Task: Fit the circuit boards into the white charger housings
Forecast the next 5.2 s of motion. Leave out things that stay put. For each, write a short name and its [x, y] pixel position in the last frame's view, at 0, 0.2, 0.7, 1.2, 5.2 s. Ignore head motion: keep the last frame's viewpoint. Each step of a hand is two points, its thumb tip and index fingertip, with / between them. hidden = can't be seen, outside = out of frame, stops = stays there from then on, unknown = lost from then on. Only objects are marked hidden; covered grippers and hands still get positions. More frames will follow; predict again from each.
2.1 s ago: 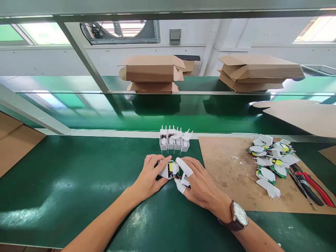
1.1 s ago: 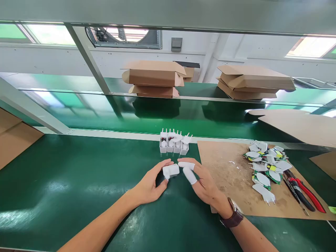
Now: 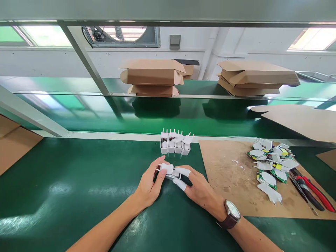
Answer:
circuit board with white plug cap: [167, 169] [167, 168] [172, 163] [175, 163] hidden
left hand: [163, 169]/[165, 156] [163, 168]/[166, 160] [172, 180]/[161, 153] [172, 181]/[167, 161] unknown
right hand: [178, 178]/[172, 171] [180, 178]/[172, 173] [178, 174]/[174, 166] [180, 171]/[172, 168] outside

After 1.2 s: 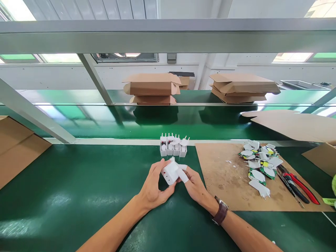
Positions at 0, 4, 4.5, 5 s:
bunch of empty white housings: hidden outside [214, 232] [95, 160]
right hand: [177, 169]/[171, 168] outside unknown

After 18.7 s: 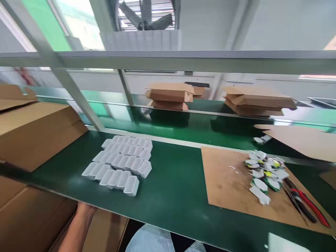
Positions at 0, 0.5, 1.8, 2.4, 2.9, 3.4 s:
bunch of empty white housings: hidden [161, 153] [156, 152] [152, 151] stops
rows of empty white housings: [120, 163] [120, 163] [119, 161] [118, 155] [126, 150] [126, 150]

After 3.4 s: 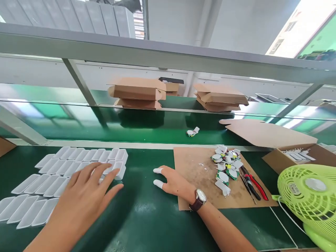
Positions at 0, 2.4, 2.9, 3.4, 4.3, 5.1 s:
circuit board with white plug cap: [193, 132] hidden hidden [167, 168] [150, 176] [151, 176]

